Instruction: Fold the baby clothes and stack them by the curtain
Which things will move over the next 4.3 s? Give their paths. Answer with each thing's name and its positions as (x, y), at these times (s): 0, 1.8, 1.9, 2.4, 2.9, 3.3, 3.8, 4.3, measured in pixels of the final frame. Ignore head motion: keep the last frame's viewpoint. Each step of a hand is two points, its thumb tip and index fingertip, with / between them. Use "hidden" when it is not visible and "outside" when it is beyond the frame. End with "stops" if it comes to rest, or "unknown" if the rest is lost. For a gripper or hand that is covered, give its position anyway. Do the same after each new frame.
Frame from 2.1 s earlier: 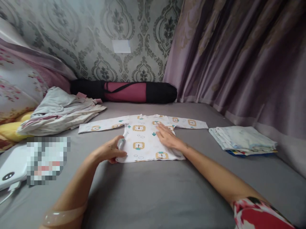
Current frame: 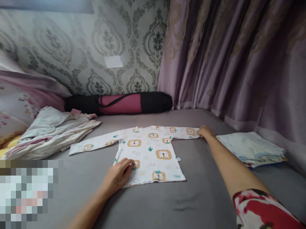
left hand: (132, 165)/(135, 166) (174, 139)/(168, 128) (174, 139)/(168, 128) (148, 127)/(146, 128) (138, 124)/(142, 129) (138, 130)/(136, 125) (134, 132)/(131, 124) (133, 133)/(136, 131)
right hand: (195, 130)/(197, 127) (179, 108)/(178, 105) (178, 109)/(176, 106) (171, 110)/(169, 107) (143, 123)/(141, 124) (172, 114)/(164, 117) (156, 129)/(157, 125) (152, 131)/(157, 126)

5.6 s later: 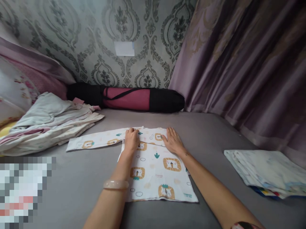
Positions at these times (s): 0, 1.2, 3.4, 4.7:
white lion-print baby shirt: (155, 161) (152, 158) (150, 161) (148, 160)
left hand: (135, 136)/(139, 132) (142, 134)/(139, 133) (85, 105)/(85, 102) (99, 105)/(101, 100)
right hand: (162, 136)/(168, 129) outside/(179, 202) (119, 143)/(127, 129) (115, 144)/(122, 126)

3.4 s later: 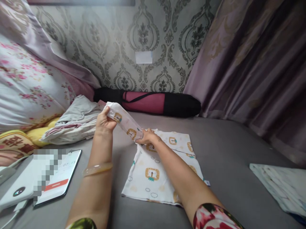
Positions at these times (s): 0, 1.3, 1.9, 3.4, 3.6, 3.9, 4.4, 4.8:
left hand: (110, 107)/(110, 104) (121, 107)/(124, 103) (148, 114)/(149, 117) (144, 131)/(147, 131) (145, 134)/(150, 132) (152, 133)/(149, 129) (152, 133)/(147, 128) (152, 132)/(149, 126)
right hand: (134, 143)/(142, 131) (131, 144)/(138, 128) (178, 128)/(165, 130) (177, 142)/(175, 137) (177, 141)/(175, 136) (178, 143)/(176, 136) (177, 142)/(179, 137) (182, 138)/(180, 134)

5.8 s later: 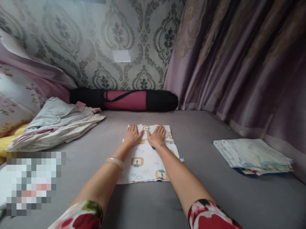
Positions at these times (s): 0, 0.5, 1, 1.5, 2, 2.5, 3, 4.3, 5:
left hand: (143, 131)/(136, 126) (137, 135)/(135, 128) (136, 135)/(134, 127) (138, 155)/(138, 144) (133, 158)/(133, 145) (138, 156)/(141, 151) (148, 172)/(149, 155) (112, 185)/(118, 184) (117, 171)/(120, 170)
right hand: (149, 130)/(160, 126) (159, 134)/(160, 128) (159, 135)/(160, 128) (152, 156)/(150, 145) (164, 160)/(162, 147) (158, 158)/(153, 150) (150, 171)/(148, 154) (187, 179)/(180, 181) (187, 170)/(180, 171)

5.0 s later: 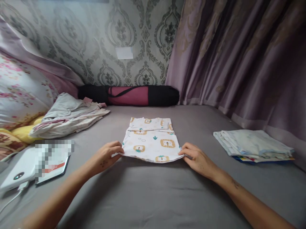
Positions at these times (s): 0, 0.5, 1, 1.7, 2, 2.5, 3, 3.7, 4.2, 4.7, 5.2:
left hand: (122, 154)/(124, 154) (115, 157)/(126, 153) (118, 158)/(122, 158) (128, 128)/(130, 130) (130, 127)/(131, 127) (129, 128)/(128, 130) (129, 127)/(128, 129) (151, 136)/(150, 129) (151, 137)/(149, 128) (150, 134)/(149, 127) (150, 134)/(149, 127)
right hand: (185, 155)/(179, 156) (193, 156)/(181, 153) (192, 159)/(185, 160) (175, 128)/(174, 130) (174, 126)/(174, 127) (174, 126)/(175, 128) (174, 126)/(175, 129) (153, 137)/(151, 130) (153, 138)/(150, 130) (153, 134)/(152, 126) (153, 134)/(152, 127)

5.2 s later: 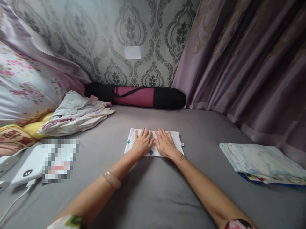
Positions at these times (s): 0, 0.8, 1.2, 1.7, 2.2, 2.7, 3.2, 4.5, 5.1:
left hand: (153, 140)/(152, 132) (148, 139)/(144, 131) (141, 138)/(137, 131) (138, 138)/(135, 131) (136, 138)/(135, 130) (136, 139)/(137, 132) (136, 139)/(137, 133) (123, 131)/(127, 128) (148, 139)/(149, 132)
right hand: (156, 140)/(155, 132) (158, 142)/(157, 134) (166, 139)/(168, 132) (169, 139)/(172, 132) (164, 139)/(167, 131) (155, 139)/(158, 131) (146, 138)/(149, 130) (124, 140)/(127, 132) (152, 140)/(151, 132)

